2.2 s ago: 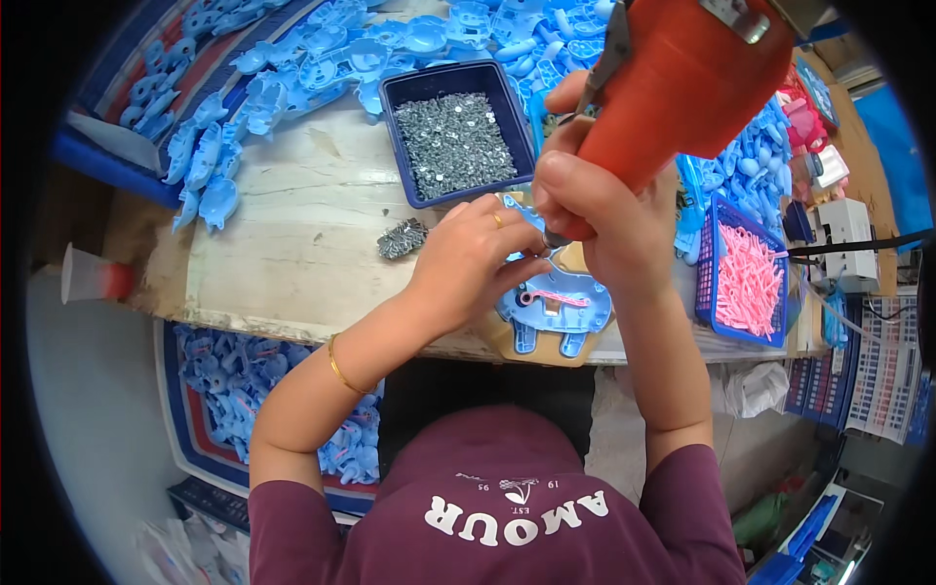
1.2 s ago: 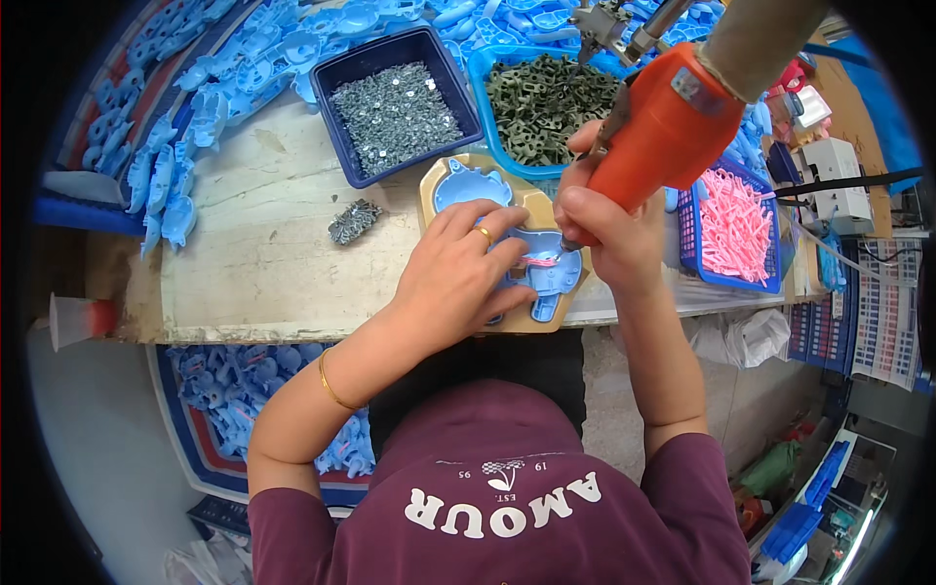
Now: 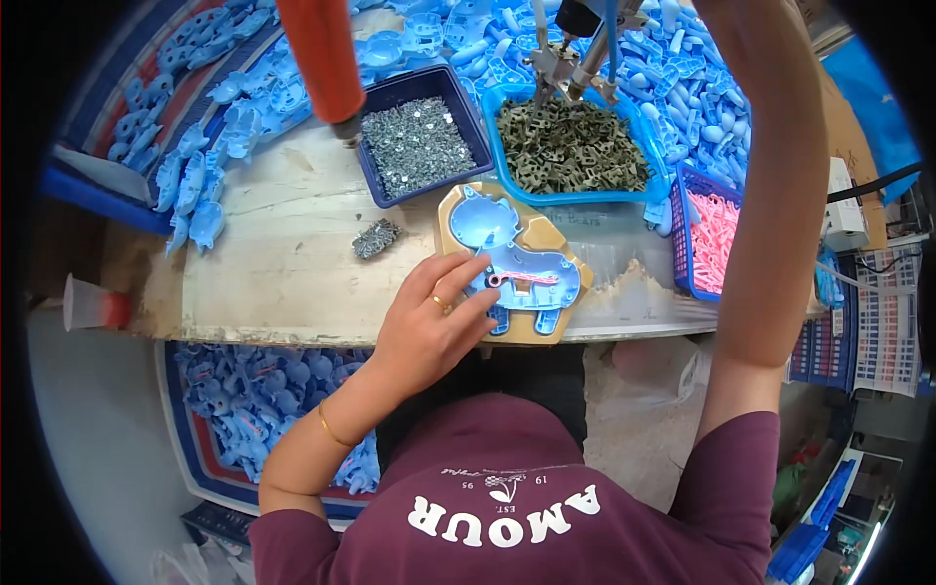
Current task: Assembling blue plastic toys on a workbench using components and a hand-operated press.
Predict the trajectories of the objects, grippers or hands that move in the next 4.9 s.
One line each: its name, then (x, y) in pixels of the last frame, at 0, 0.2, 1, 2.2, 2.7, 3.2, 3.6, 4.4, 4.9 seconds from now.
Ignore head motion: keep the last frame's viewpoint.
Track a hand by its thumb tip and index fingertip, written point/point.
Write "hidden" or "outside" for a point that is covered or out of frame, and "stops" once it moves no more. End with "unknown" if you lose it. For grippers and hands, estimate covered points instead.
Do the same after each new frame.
black and silver pneumatic screwdriver: (578, 37) (600, 49) (591, 180) (637, 138) (631, 141) (587, 162) (571, 172) (636, 84) outside
blue toy body shell with pink lever: (524, 275) (523, 276) (530, 283) (529, 285) (532, 285) (525, 282) (525, 281) (520, 277) (250, 408)
left hand: (479, 323)/(493, 295) (482, 333)/(497, 302) (498, 326)/(507, 295) (516, 282)/(506, 266) (506, 283)/(497, 274) (474, 277)/(471, 265) (474, 278)/(475, 264) (480, 317)/(487, 295) (240, 461)/(234, 436)

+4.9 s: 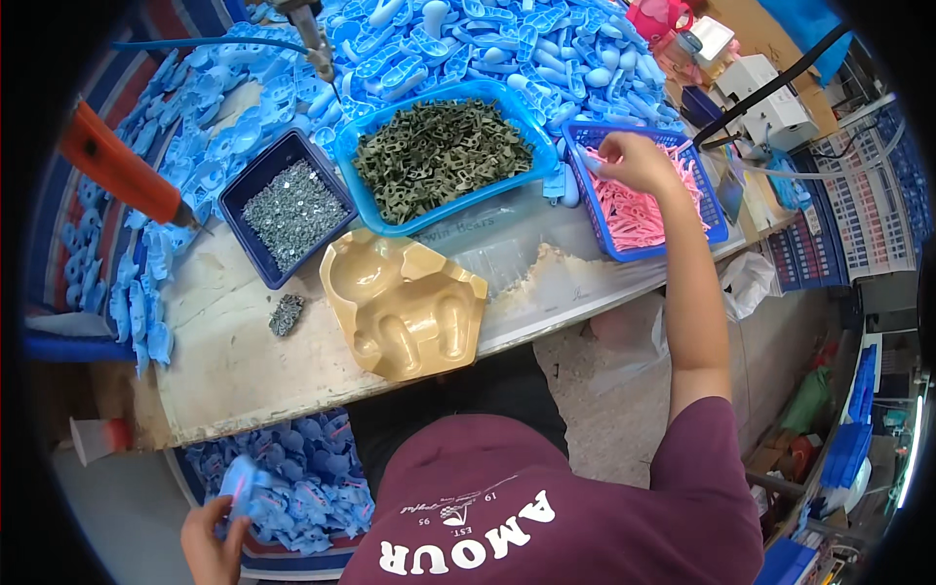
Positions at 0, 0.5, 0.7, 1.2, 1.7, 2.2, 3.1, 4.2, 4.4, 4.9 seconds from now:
small blue toy leg piece: (591, 161) (615, 158) (529, 238) (402, 316) (410, 325) (396, 331) (408, 338) hidden hidden hidden
small blue toy leg piece: hidden hidden hidden (668, 113) (657, 75) (475, 290) (450, 329) hidden hidden hidden
blue toy body shell: hidden hidden hidden hidden hidden hidden (155, 325) (431, 304) (440, 299) (441, 294)
left hand: (247, 534)/(236, 514) (305, 446)/(295, 396) (449, 363)/(464, 302) (403, 337)/(411, 312) (414, 357)/(416, 337) (415, 373)/(408, 351) (147, 372)/(147, 358) (425, 350)/(410, 286) (436, 336)/(423, 275) (440, 337)/(427, 280)
right hand: (600, 165)/(606, 159) (621, 178)/(620, 161) (539, 268)/(539, 224) (657, 111)/(666, 103) (640, 80)/(649, 93) (476, 282)/(465, 259) (448, 292)/(441, 281) (475, 329)/(452, 268) (473, 326)/(451, 267) (441, 185)/(444, 167)

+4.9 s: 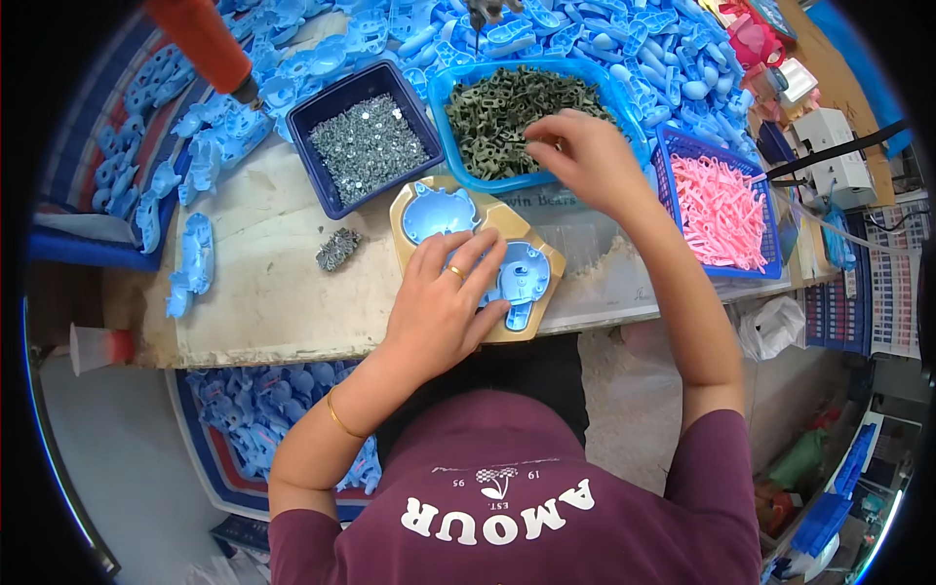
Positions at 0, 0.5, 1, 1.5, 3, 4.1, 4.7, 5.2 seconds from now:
blue toy body shell: (505, 263) (507, 269) (485, 265) stops
small dark green clip: hidden (561, 142) (523, 256) (496, 269) (490, 285) (453, 274) hidden hidden
pink plastic lever: hidden hidden hidden hidden (515, 280) (454, 283) (484, 277) (487, 273)
left hand: (497, 306)/(500, 245) (501, 297)/(509, 241) (506, 260)/(503, 249) (484, 274)/(486, 261) (478, 270)/(481, 275) (432, 280)/(435, 266) (452, 313)/(454, 284) (444, 313)/(458, 281)
right hand: (528, 154)/(532, 137) (566, 142)/(556, 148) (549, 258)/(544, 249) (712, 208)/(708, 193) (539, 262)/(549, 248) (473, 284)/(474, 273) (515, 281)/(519, 272) (518, 279)/(525, 274)

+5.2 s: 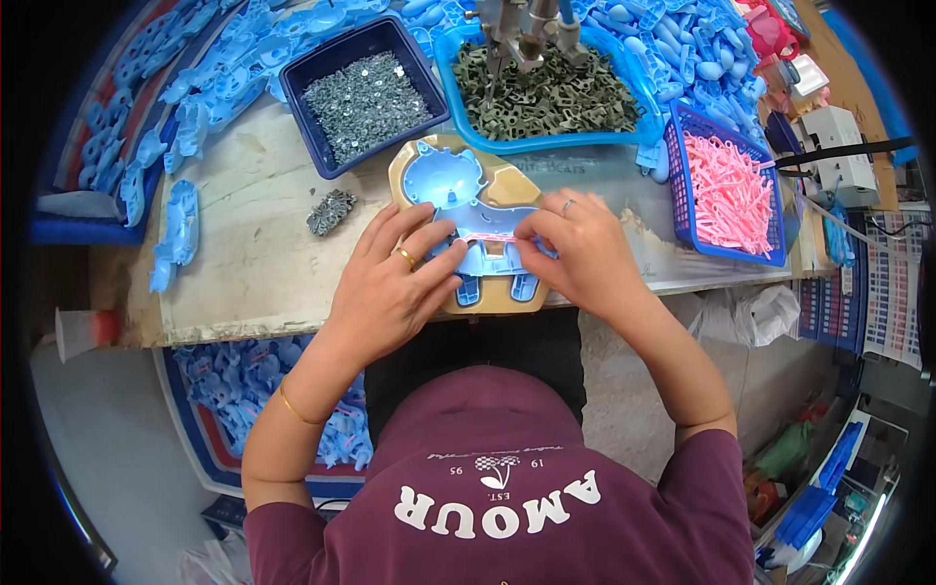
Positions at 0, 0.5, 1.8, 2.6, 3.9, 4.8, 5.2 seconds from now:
orange electric screwdriver: (165, 32) (165, 32) outside (599, 51) (626, 90) (616, 84) (610, 82)
blue toy body shell: (487, 231) (478, 226) (500, 238) (500, 238) (516, 237) stops
left hand: (444, 280)/(461, 247) (440, 272)/(451, 236) (455, 180)/(450, 168) (513, 259)/(497, 220) (511, 273)/(504, 247) stops
right hand: (525, 247)/(533, 242) (476, 218)/(484, 178) (379, 57)/(364, 11) (487, 132)/(471, 90) (530, 148)/(521, 111) (522, 146)/(519, 119) (521, 143)/(522, 123)

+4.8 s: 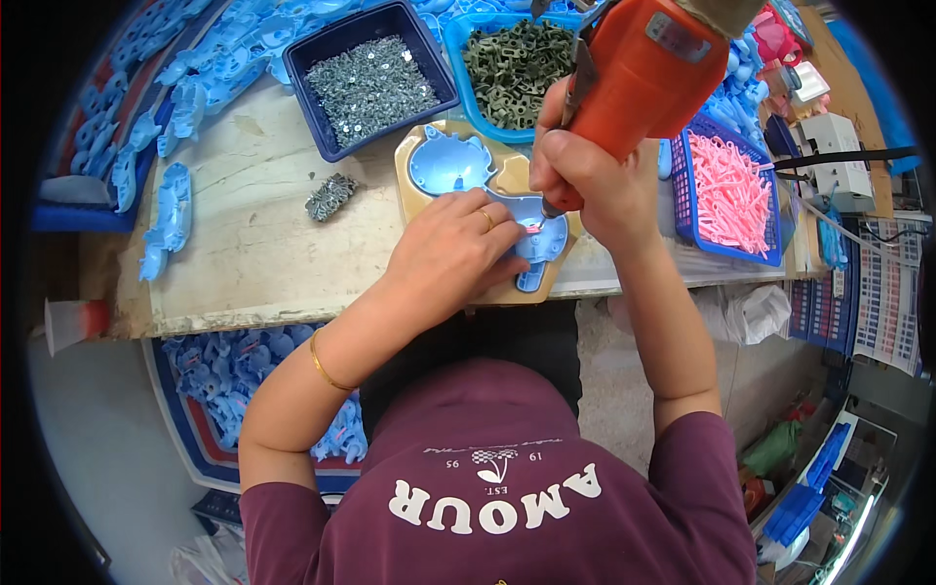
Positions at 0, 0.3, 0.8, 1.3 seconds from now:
orange electric screwdriver: (638, 80) (633, 78) outside hidden
blue toy body shell: (524, 228) (524, 227) (492, 227) (499, 225)
left hand: (517, 265)/(509, 239) (516, 265)/(510, 237) (455, 270)/(460, 242) (468, 285)/(478, 250)
right hand: (542, 135)/(537, 108) (541, 132)/(542, 112) outside unknown

